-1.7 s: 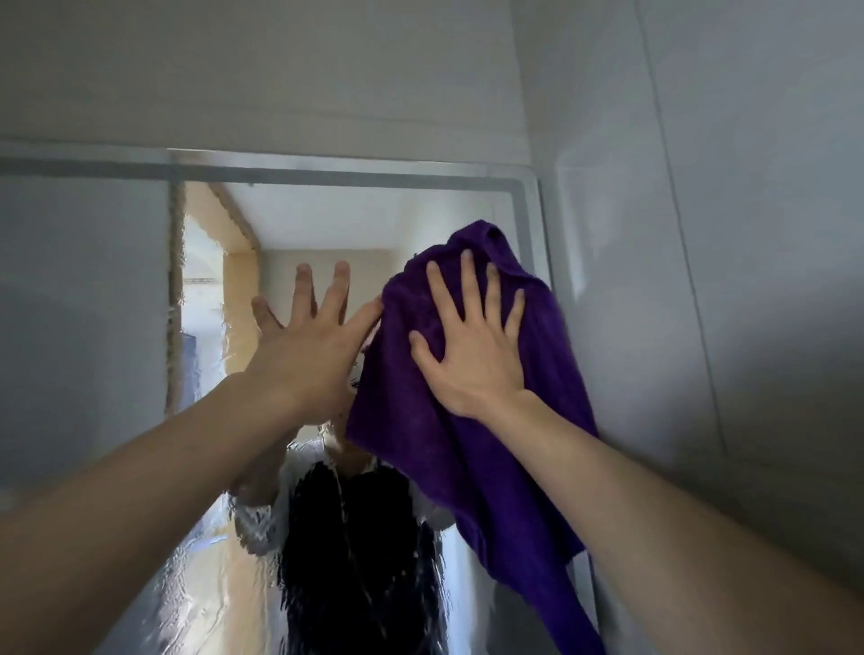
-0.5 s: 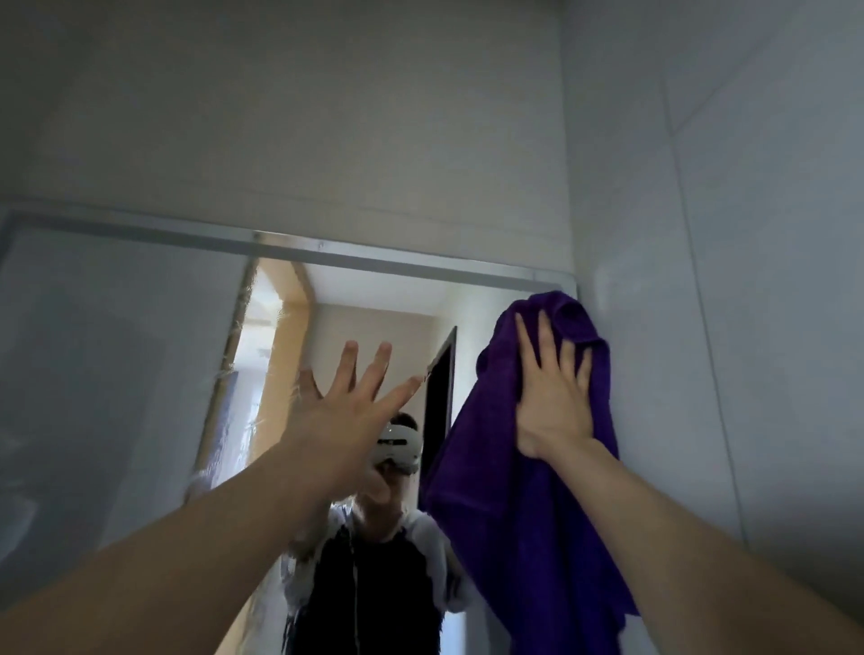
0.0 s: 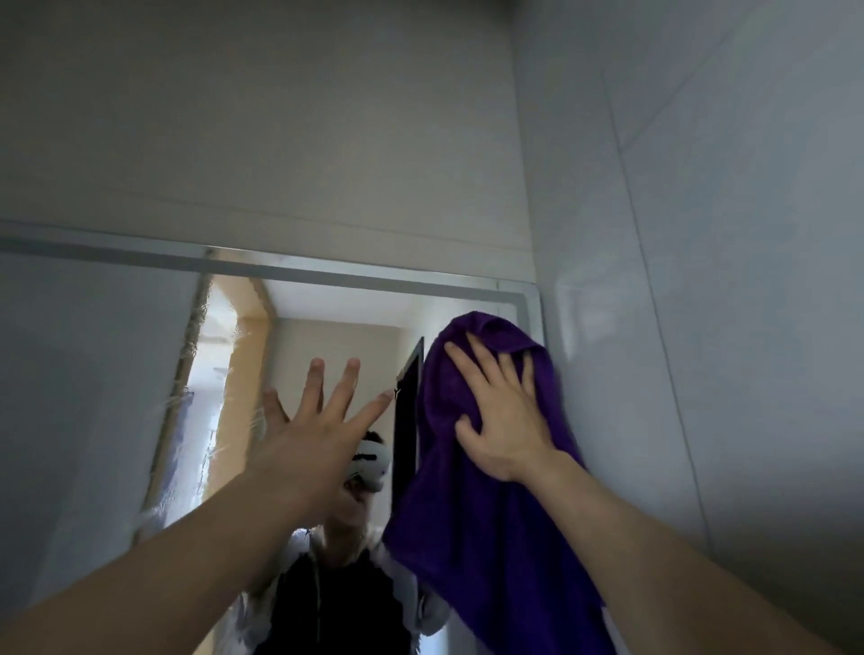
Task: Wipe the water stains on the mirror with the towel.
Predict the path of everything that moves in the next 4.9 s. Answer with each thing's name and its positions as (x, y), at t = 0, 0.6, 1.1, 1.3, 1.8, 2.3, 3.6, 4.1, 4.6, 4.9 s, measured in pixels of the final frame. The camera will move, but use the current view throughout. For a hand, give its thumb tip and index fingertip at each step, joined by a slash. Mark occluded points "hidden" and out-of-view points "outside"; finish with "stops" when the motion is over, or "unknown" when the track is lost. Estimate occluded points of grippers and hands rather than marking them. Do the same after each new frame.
purple towel: (493, 493) (478, 490) (443, 479) (482, 492) (393, 474) (445, 461) (441, 484) (338, 508) (338, 505) (434, 516)
left hand: (357, 498)/(384, 379) (367, 512)/(384, 381) (379, 491)/(390, 383) (289, 490)/(314, 346) (230, 493)/(249, 337) (231, 494)/(251, 342) (231, 494)/(254, 345) (231, 490)/(250, 345) (234, 482)/(250, 343) (225, 493)/(244, 351)
right hand: (459, 416)/(450, 342) (432, 384)/(453, 333) (397, 376)/(411, 314) (442, 406)/(454, 337) (346, 357)/(356, 299) (399, 326)/(408, 275) (368, 388)/(367, 314) (319, 440)/(290, 368) (292, 384)/(288, 320) (372, 412)/(351, 341)

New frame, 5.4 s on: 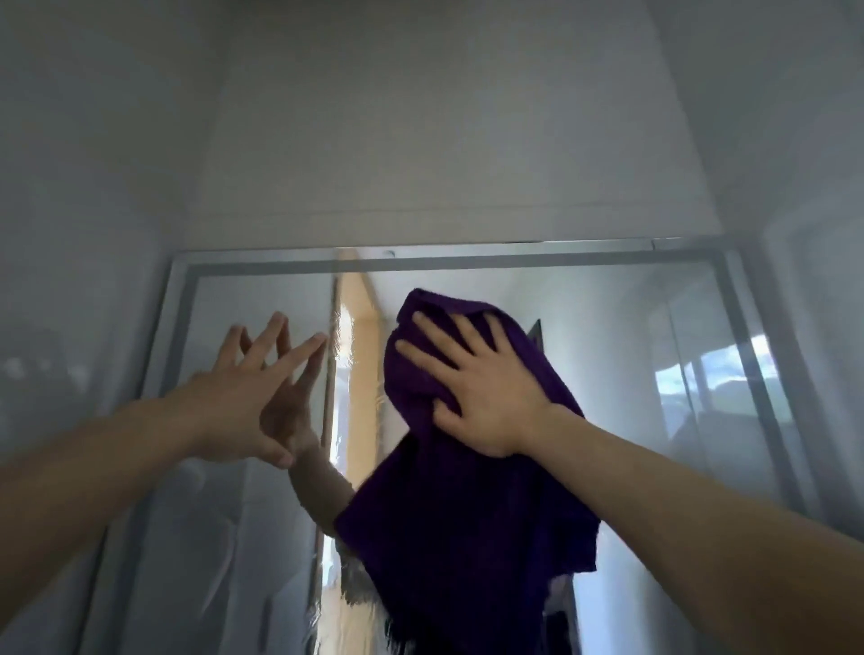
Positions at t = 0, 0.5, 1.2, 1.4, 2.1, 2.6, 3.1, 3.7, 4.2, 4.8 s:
purple towel: (466, 479) (515, 436) (483, 438) (406, 524) (370, 492) (409, 432) (416, 439) (358, 492) (286, 492) (295, 471)
left hand: (302, 465)/(315, 322) (300, 462)/(317, 329) (298, 459)/(318, 329) (296, 464)/(318, 330) (294, 449)/(318, 334) (199, 484)/(227, 335) (202, 483)/(222, 332) (204, 488)/(218, 341) (167, 579)/(182, 439) (164, 587)/(193, 452)
right hand: (433, 403)/(404, 344) (430, 325)/(422, 262) (380, 330)/(382, 270) (361, 437)/(339, 364) (330, 414)/(323, 329) (318, 337)/(327, 255) (327, 378)/(322, 287) (297, 451)/(281, 356) (231, 427)/(215, 334) (200, 399)/(191, 311)

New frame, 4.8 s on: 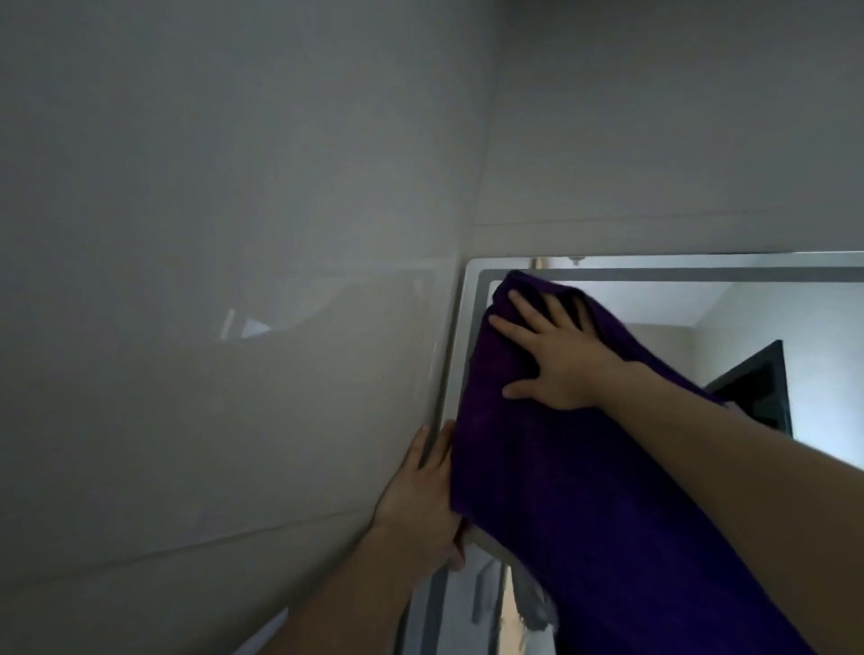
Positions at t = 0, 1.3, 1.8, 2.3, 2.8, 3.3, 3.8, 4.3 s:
purple towel: (587, 473) (574, 462) (548, 459) (523, 455) (496, 453) (585, 522) (647, 630) outside
left hand: (469, 546)/(494, 435) (410, 436)/(436, 350) (398, 461)/(436, 367) (382, 468)/(436, 373) (395, 461)/(436, 374) (383, 470)/(427, 380) (407, 462)/(432, 384) (551, 540)/(594, 419)
right hand: (499, 389)/(491, 310) (473, 369)/(480, 289) (474, 385)/(479, 298) (480, 403)/(475, 326) (445, 371)/(457, 292) (496, 407)/(522, 332) (547, 507)/(566, 402) (680, 631)/(666, 502)

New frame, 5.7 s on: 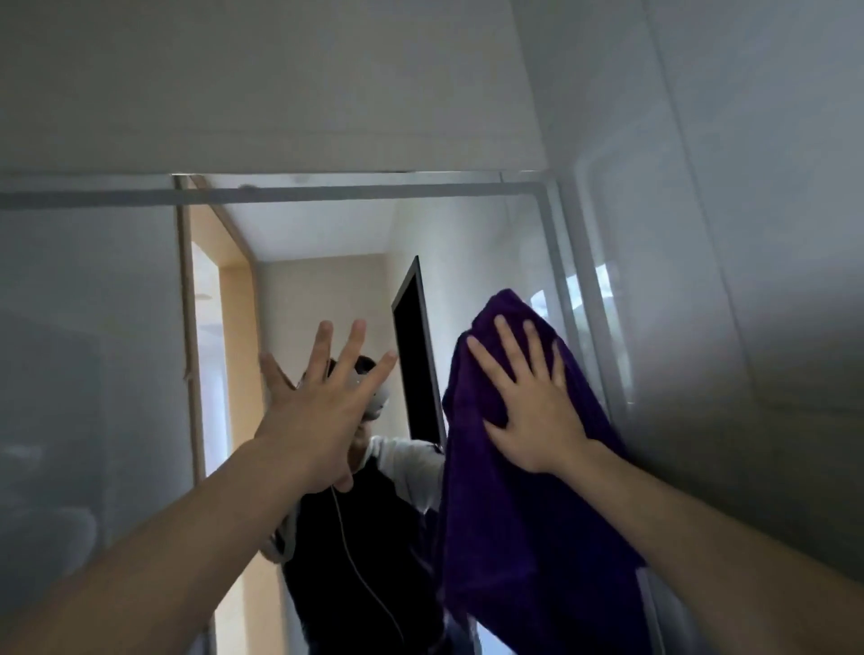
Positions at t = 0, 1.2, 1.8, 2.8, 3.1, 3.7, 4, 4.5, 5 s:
purple towel: (533, 486) (550, 490) (587, 599) (522, 626) outside outside (607, 644) outside outside
left hand: (350, 482)/(386, 344) (445, 513)/(467, 378) (448, 519)/(464, 379) (440, 511)/(462, 379) (446, 530)/(462, 381) (443, 622)/(469, 455) (447, 628)/(471, 456) (444, 627)/(472, 455) (440, 631)/(471, 457)
right hand: (464, 415)/(474, 338) (507, 454)/(495, 376) (546, 525)/(548, 445) (451, 564)/(446, 475) (547, 617)/(542, 518) outside/(548, 576) (530, 565)/(563, 487) outside/(606, 570) outside/(584, 646)

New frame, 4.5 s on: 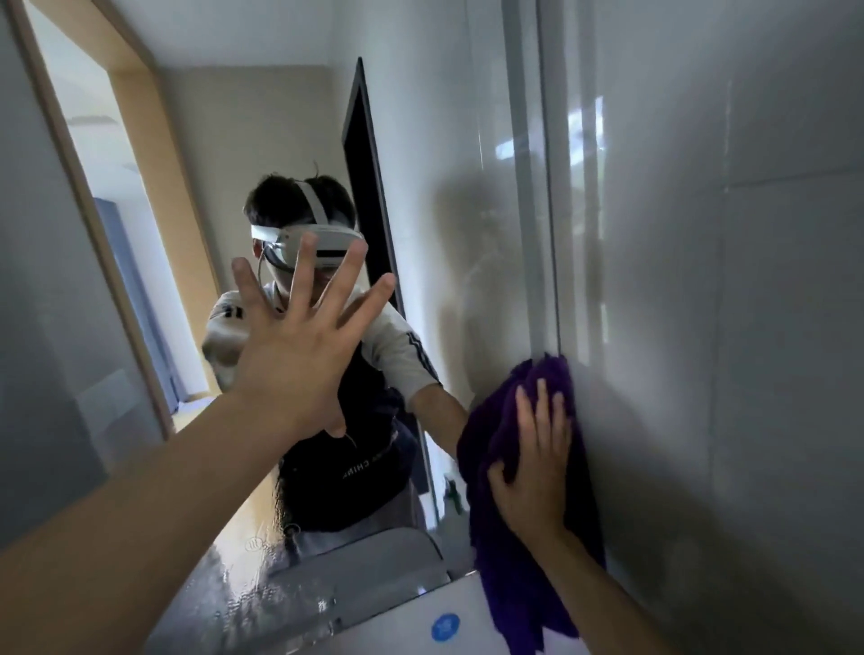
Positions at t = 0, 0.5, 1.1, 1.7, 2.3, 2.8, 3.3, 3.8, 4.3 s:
purple towel: (531, 500) (493, 551) (446, 546) (341, 532) (271, 508) (274, 373) (245, 327) (88, 443) (41, 449)
left hand: (352, 434)/(379, 266) (348, 437)/(379, 270) (342, 435)/(376, 268) (103, 465)/(99, 261) (103, 460)/(94, 263) (112, 434)/(70, 252) outside outside outside
right hand: (497, 461)/(521, 384) (475, 527)/(491, 445) (417, 516)/(412, 443) (294, 534)/(248, 457) (200, 488)/(139, 409) (126, 288)/(106, 174) (104, 264)/(38, 134) (22, 425)/outside outside

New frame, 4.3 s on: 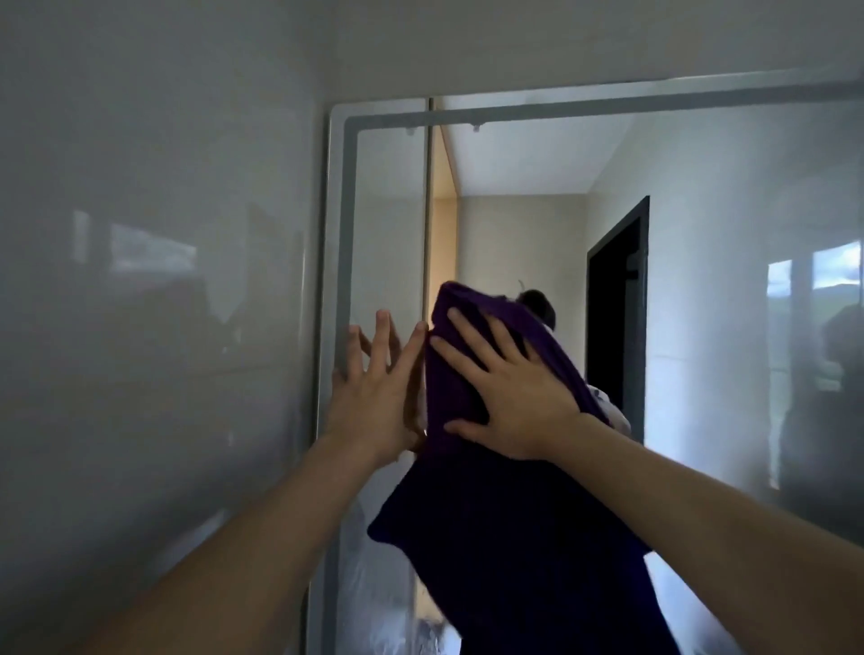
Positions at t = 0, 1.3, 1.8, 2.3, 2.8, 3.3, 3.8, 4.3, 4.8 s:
purple towel: (513, 479) (478, 529) (464, 515) (433, 511) (409, 394) (401, 380) (377, 459) (388, 434) (364, 582)
left hand: (439, 430)/(417, 318) (445, 455)/(421, 320) (389, 402)/(418, 316) (445, 471)/(434, 408) (470, 320)/(442, 255) (466, 309)/(456, 246) (413, 409)/(401, 355) (423, 347)/(400, 295) (404, 517)/(388, 454)
right hand: (446, 426)/(439, 334) (436, 491)/(449, 382) (464, 482)/(445, 380) (450, 430)/(412, 348) (500, 350)/(497, 292) (504, 355)/(496, 289) (485, 392)/(490, 326) (487, 392)/(490, 325) (482, 468)/(469, 406)

